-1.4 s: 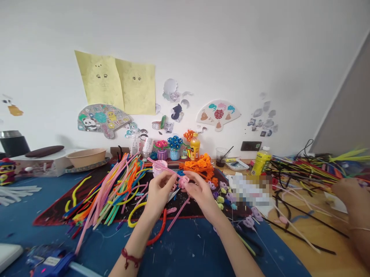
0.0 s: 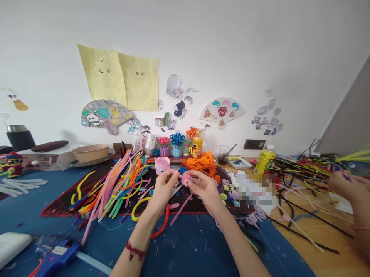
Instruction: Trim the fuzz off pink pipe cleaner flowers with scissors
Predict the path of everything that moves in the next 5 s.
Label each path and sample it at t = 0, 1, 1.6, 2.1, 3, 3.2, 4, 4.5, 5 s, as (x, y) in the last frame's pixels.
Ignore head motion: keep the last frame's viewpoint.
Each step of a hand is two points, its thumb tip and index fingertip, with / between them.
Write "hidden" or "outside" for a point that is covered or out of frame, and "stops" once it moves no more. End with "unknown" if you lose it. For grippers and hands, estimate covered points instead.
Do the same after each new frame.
pink pipe cleaner flower: (186, 179) (185, 181) (187, 177) (189, 179) (195, 179) (195, 178) (195, 175) (192, 176) (191, 176)
left hand: (183, 172)/(178, 182) (185, 174)/(182, 182) (183, 172)/(184, 173) (187, 177)/(186, 175) (191, 180)/(187, 176) (190, 180)/(187, 177) (185, 176)/(183, 182) (188, 180)/(188, 174) (187, 182)/(190, 179)
right hand: (187, 182)/(186, 174) (187, 186)/(185, 177) (189, 180)/(190, 171) (191, 180)/(194, 170) (189, 182)/(193, 171) (191, 181)/(192, 171) (193, 180)/(195, 163) (192, 183)/(194, 165) (190, 184)/(193, 168)

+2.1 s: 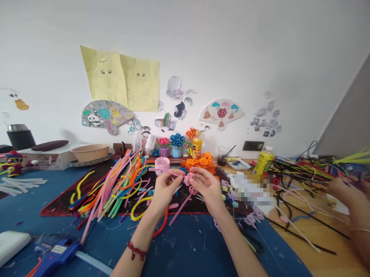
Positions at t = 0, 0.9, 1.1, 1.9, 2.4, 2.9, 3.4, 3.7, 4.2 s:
left hand: (186, 177)/(185, 176) (190, 181)/(187, 177) (190, 180)/(187, 177) (185, 177)/(183, 182) (187, 180)/(187, 175) (187, 182)/(189, 179) (190, 184)/(189, 178) (191, 185)/(191, 183) (190, 184)/(188, 185)
right hand: (190, 180)/(193, 170) (188, 182)/(192, 171) (190, 182)/(192, 172) (192, 181)/(195, 164) (191, 184)/(194, 166) (190, 184)/(192, 169) (193, 181)/(192, 184) (194, 182)/(194, 187) (193, 184)/(193, 189)

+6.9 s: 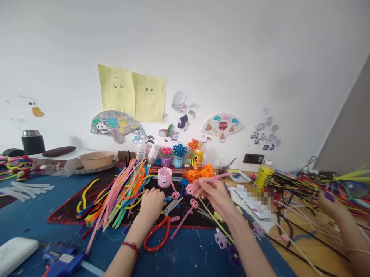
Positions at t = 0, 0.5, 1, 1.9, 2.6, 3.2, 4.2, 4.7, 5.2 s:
pink pipe cleaner flower: (191, 189) (179, 169) (178, 169) (172, 174) (182, 169) (177, 169) (181, 169) (187, 168) (190, 167)
blue patterned lighter: (167, 199) (160, 187) (164, 189) (163, 189) (164, 190) (163, 189) (162, 192) (160, 190) (159, 190)
left hand: (168, 202)/(165, 195) (160, 191)/(162, 191) (163, 182)/(166, 196) (165, 184)/(165, 197) (169, 181)/(168, 198) (161, 184)/(162, 198) (165, 187)/(162, 201) (157, 186)/(160, 199) (156, 186)/(159, 200)
right hand: (199, 181)/(194, 185) (186, 157)/(182, 163) (185, 156)/(184, 161) (179, 157)/(177, 165) (192, 150)/(191, 159) (188, 152)/(187, 162) (188, 154)/(188, 164) (196, 151)/(196, 160) (199, 150)/(199, 158)

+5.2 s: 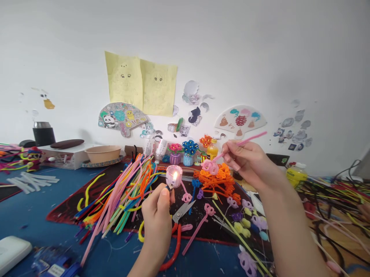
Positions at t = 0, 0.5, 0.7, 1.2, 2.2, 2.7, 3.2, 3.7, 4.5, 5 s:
pink pipe cleaner flower: (210, 166) (193, 176) (191, 178) (215, 163) (195, 183) (185, 183) (184, 184) (178, 182) (183, 189) (202, 175)
blue patterned lighter: (169, 193) (169, 198) (171, 198) (173, 197) (168, 205) stops
left hand: (165, 188)/(168, 206) (172, 192)/(169, 211) (176, 192)/(172, 210) (180, 189)/(177, 209) (185, 192)/(183, 181) (180, 189)/(182, 189) (174, 189)/(177, 191) (172, 189)/(172, 191) (176, 185)/(174, 189) (189, 182)/(190, 178)
right hand: (225, 143)/(224, 155) (200, 151)/(202, 166) (196, 152)/(197, 169) (233, 141)/(231, 151) (205, 151)/(206, 165) (201, 155)/(201, 167) (198, 160)/(204, 178) (184, 187)/(187, 188) (192, 195)/(187, 189) (201, 176)/(199, 185)

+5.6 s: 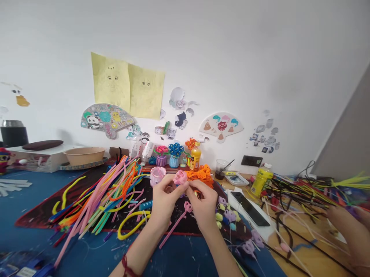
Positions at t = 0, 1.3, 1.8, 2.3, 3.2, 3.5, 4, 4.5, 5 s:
pink pipe cleaner flower: (181, 178) (193, 170) (197, 176) (189, 193) (188, 196) stops
pink pipe cleaner flower: (188, 207) (188, 207) (188, 207) (180, 179) (190, 186) (189, 187) (185, 191) (182, 196) (180, 195)
left hand: (188, 183)/(185, 179) (179, 192)/(180, 190) (176, 219)/(177, 222) (169, 193)/(171, 197) (153, 172)/(148, 167) (185, 189)/(183, 186) (185, 189)/(183, 197) (185, 191)/(177, 203) (170, 184)/(168, 197)
right hand: (185, 185)/(181, 188) (192, 182)/(190, 186) (193, 187)/(193, 191) (190, 197)/(194, 207) (192, 182)/(188, 184) (190, 183)/(184, 183) (186, 187)/(177, 183) (183, 193)/(174, 197) (181, 195)/(175, 187)

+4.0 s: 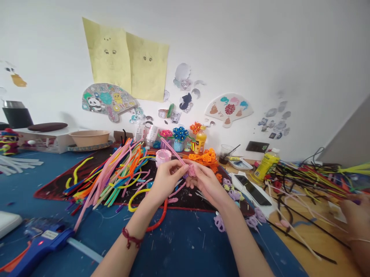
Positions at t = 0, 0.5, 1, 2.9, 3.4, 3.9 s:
pink pipe cleaner flower: (191, 170) (188, 174) (186, 174) (206, 178) (183, 208) (179, 199)
scissors with red and yellow handles: (155, 201) (155, 201) (155, 201) (134, 185) (132, 175) (130, 165)
left hand: (192, 167)/(190, 174) (192, 169)/(183, 181) (176, 163)/(173, 175) (147, 193)/(141, 198) unknown
right hand: (193, 166)/(183, 162) (190, 170)/(181, 175) (188, 173)/(181, 166) (210, 179)/(205, 177) (184, 201)/(181, 203) (183, 189)/(180, 189)

